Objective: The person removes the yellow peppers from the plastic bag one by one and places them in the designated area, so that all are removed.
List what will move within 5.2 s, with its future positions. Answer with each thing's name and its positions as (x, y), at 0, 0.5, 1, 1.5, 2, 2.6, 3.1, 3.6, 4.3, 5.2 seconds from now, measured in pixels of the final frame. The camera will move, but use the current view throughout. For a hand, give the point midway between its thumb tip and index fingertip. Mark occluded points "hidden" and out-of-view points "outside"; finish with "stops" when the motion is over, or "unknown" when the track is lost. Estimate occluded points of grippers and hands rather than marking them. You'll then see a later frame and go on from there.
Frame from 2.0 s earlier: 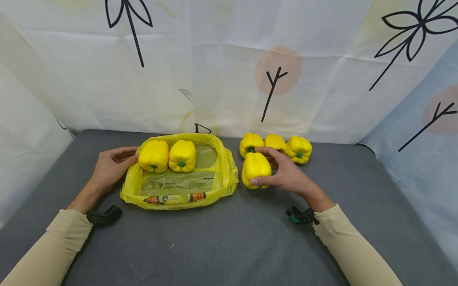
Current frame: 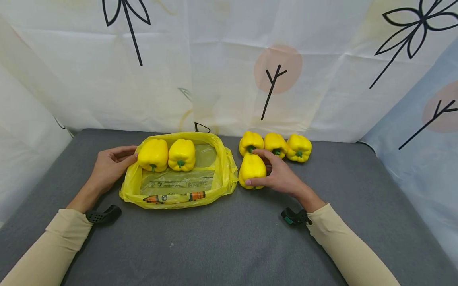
right hand: (249, 166) (248, 166) (248, 166) (249, 166) (249, 166) (251, 166) (252, 165) (255, 163) (259, 158) (263, 147)

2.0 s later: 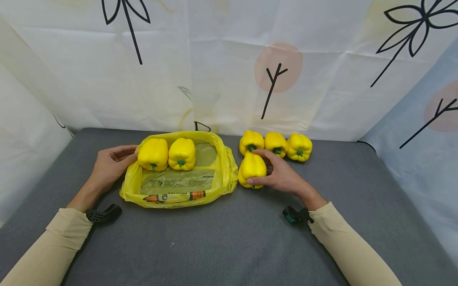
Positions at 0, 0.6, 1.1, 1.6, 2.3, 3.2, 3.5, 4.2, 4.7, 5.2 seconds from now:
right hand: (250, 165) (251, 165) (252, 164) (255, 163) (260, 157) (263, 147) (261, 143) (247, 133) (230, 129) (214, 126)

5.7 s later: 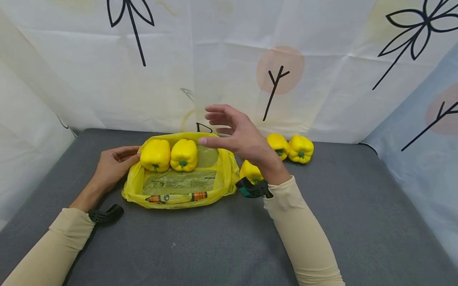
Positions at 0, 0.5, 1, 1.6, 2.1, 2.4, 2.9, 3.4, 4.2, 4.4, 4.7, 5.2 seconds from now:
right hand: (202, 124) (194, 121) (189, 122) (187, 128) (186, 134) (184, 137) (184, 142) (182, 144) (183, 146) (183, 147) stops

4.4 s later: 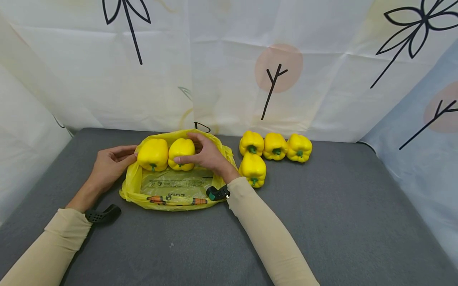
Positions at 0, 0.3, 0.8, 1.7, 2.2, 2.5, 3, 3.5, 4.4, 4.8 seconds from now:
yellow bell pepper: (182, 154) (181, 154) (182, 154) (182, 154) (183, 151) (183, 148) (182, 142) (182, 138) (186, 133) (193, 134)
right hand: (180, 146) (180, 147) (179, 149) (180, 147) (181, 143) (181, 140) (181, 134) (180, 131) (184, 125) (191, 126)

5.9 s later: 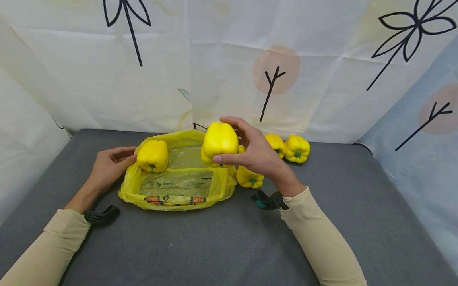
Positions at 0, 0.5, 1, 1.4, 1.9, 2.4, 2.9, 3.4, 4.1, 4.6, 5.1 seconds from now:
yellow bell pepper: (220, 144) (235, 147) (250, 149) (262, 150) (278, 147) (288, 145) (289, 149) (291, 155) (286, 164) (283, 166) (282, 168)
right hand: (217, 137) (232, 142) (247, 144) (260, 145) (275, 141) (285, 139) (287, 143) (289, 148) (284, 158) (282, 161) (280, 164)

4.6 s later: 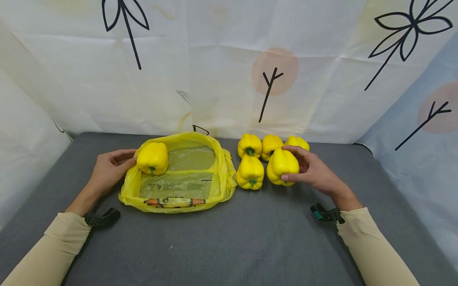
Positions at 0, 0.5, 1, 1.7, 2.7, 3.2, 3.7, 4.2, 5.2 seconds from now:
yellow bell pepper: (283, 167) (281, 168) (281, 172) (278, 175) stops
right hand: (281, 162) (280, 164) (279, 168) (276, 170) (275, 168) (276, 168) (278, 167) (282, 163) (287, 154)

